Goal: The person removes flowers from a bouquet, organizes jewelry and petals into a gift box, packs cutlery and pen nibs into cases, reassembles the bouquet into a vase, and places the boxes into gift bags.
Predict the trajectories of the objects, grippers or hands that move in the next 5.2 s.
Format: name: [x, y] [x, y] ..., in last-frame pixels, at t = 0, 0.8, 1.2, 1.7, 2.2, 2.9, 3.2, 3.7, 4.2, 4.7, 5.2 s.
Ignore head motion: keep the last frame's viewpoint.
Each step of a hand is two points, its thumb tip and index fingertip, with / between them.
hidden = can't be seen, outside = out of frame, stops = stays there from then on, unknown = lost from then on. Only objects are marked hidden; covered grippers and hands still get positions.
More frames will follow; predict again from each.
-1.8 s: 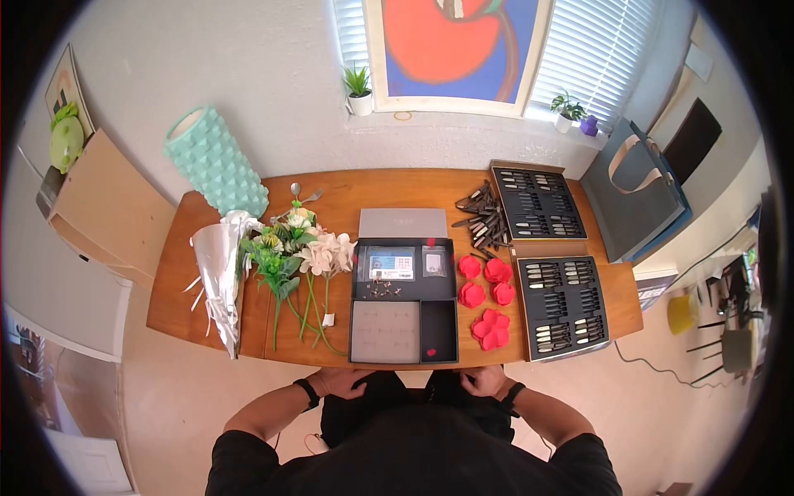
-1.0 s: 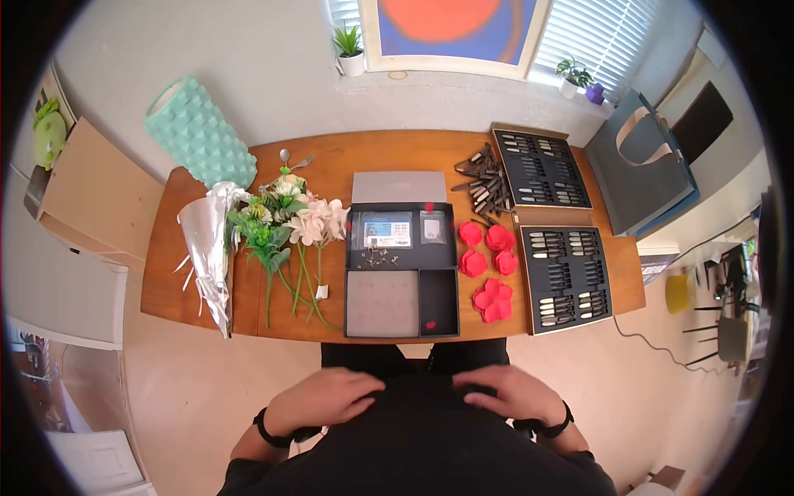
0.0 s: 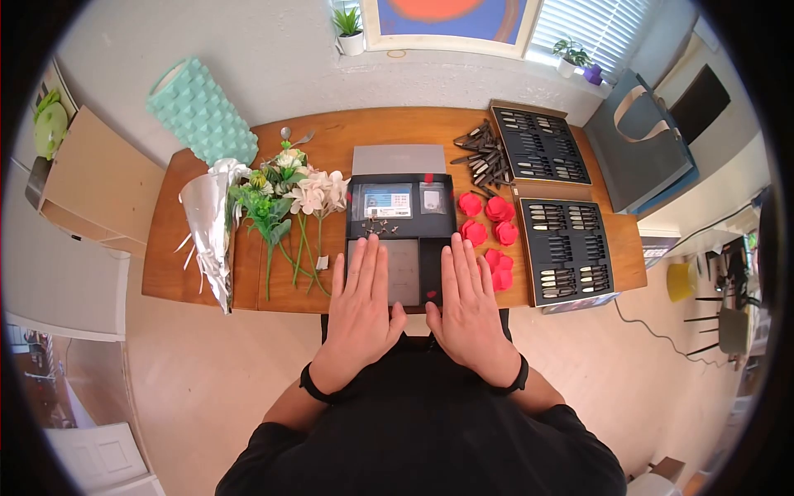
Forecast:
small round stud earring: hidden hidden hidden hidden hidden hidden [345, 247] [346, 275] stops
left hand: [393, 304]/[380, 246] [391, 305]/[376, 246] [334, 279]/[327, 305] [336, 266]/[328, 291] [358, 235]/[350, 242] [380, 201]/[382, 197] [340, 250]/[341, 244] [342, 278]/[341, 271] stops
right hand: [434, 306]/[451, 247] [437, 305]/[453, 247] [464, 303]/[482, 325] [456, 298]/[471, 317] [454, 301]/[468, 319] [465, 322]/[482, 338] [457, 314]/[476, 330] [381, 226]/[380, 223] [385, 218]/[378, 215] [388, 214]/[386, 211] [404, 212]/[402, 206]

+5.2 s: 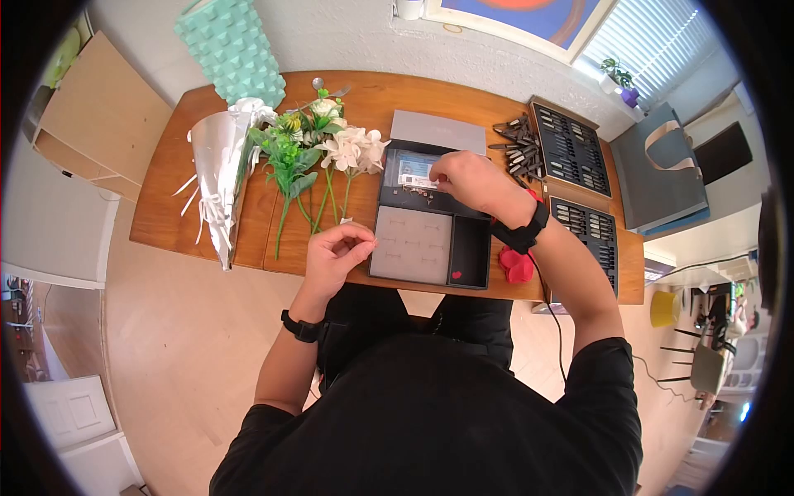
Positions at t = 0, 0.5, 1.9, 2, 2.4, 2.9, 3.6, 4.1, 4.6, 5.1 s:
right hand: [441, 186]/[439, 179] [439, 196]/[438, 191] [409, 196]/[396, 185] [411, 200]/[394, 192] [403, 200]/[398, 197] [418, 181]/[413, 178] [416, 180]/[412, 176] [421, 181]/[414, 178] [435, 192]/[429, 187] [414, 195]/[414, 186]

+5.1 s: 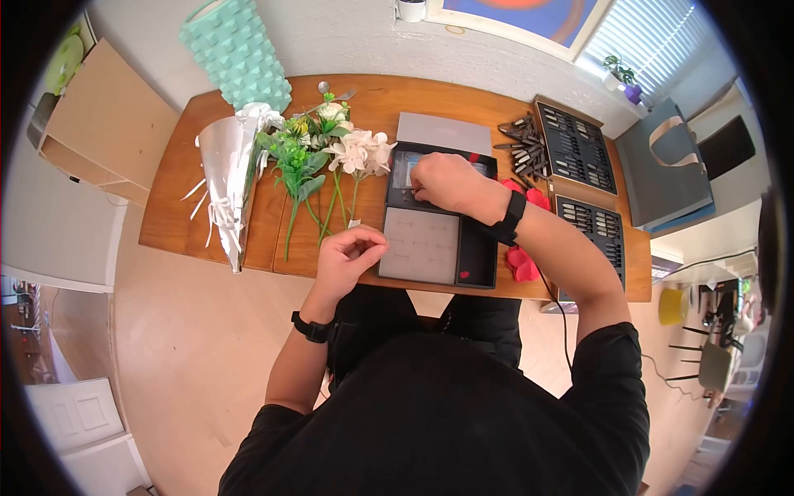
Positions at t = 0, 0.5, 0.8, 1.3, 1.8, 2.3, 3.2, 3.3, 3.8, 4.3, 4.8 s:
small round stud earring: [388, 244] [389, 245] [391, 236] [409, 216] stops
small round stud earring: hidden hidden [438, 216] [442, 250] [445, 250] [439, 254] stops
left hand: [384, 250]/[384, 241] [384, 249]/[384, 241] [384, 243]/[387, 236] [394, 220]/[402, 216] [400, 219]/[403, 216] [400, 220]/[405, 216] [400, 224]/[402, 216] [400, 224]/[401, 217] [397, 226]/[400, 223] [396, 228]/[400, 223] [426, 256]/[432, 244]
right hand: [421, 196]/[421, 188] [425, 186]/[426, 183] [448, 222]/[450, 217] [449, 253]/[453, 250] [449, 257]/[455, 253] [447, 259]/[452, 259] unknown

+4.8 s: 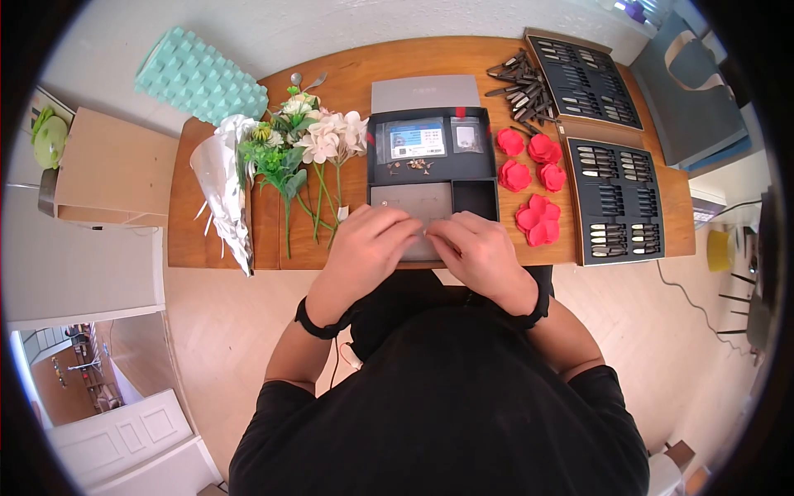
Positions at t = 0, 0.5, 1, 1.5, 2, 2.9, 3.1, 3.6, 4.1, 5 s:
small round stud earring: [426, 232] [427, 235] [423, 235] [395, 202] stops
left hand: [412, 236]/[414, 223] [421, 243]/[419, 231] [416, 241]/[417, 230] [390, 207]/[390, 198] [392, 206]/[395, 198] [382, 204]/[387, 194] [383, 206]/[388, 196] [390, 212]/[395, 203] [391, 163]/[395, 154] [394, 215]/[397, 208]

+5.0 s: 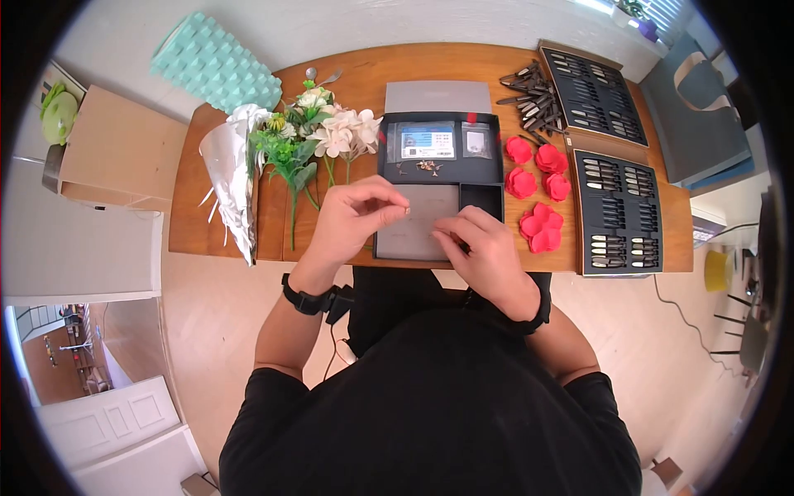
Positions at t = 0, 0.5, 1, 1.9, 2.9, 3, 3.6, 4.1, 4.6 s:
small gold clover stud earring: [408, 210] [414, 234] [430, 237] hidden hidden hidden hidden hidden hidden
small gold clover stud earring: [404, 174] [404, 174] [397, 171] [407, 202] [401, 211] [401, 212] [403, 217] [399, 218] hidden
left hand: [403, 213]/[406, 205] [405, 238]/[409, 230] [389, 171]/[391, 161] [400, 197]/[407, 192] [394, 215]/[400, 205] [395, 214]/[399, 206] [391, 218]/[398, 213] [396, 222]/[400, 216] [394, 225]/[398, 219]
right hand: [440, 236]/[440, 229] [415, 241]/[412, 238] [436, 238]/[439, 233] stops

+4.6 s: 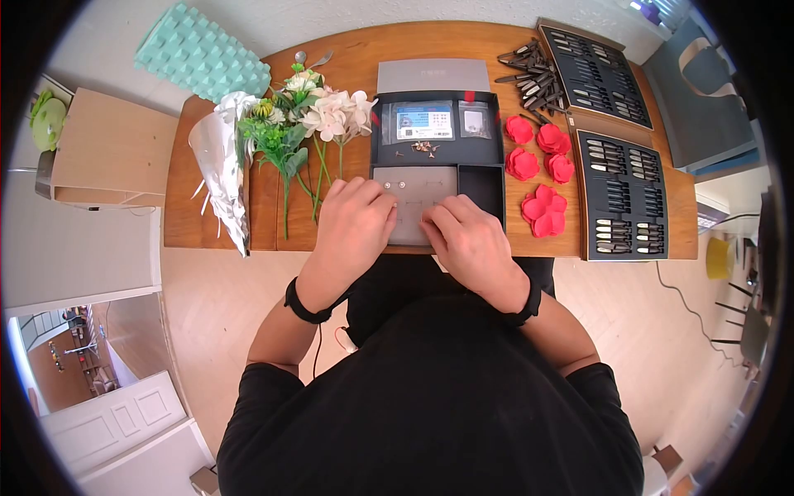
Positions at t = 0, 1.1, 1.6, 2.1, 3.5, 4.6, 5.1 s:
left hand: [390, 210]/[393, 204] [393, 209]/[391, 203] [391, 210]/[390, 204] [389, 211]/[391, 205] [388, 210]/[389, 202] [385, 226]/[388, 208] [383, 226]/[380, 203]

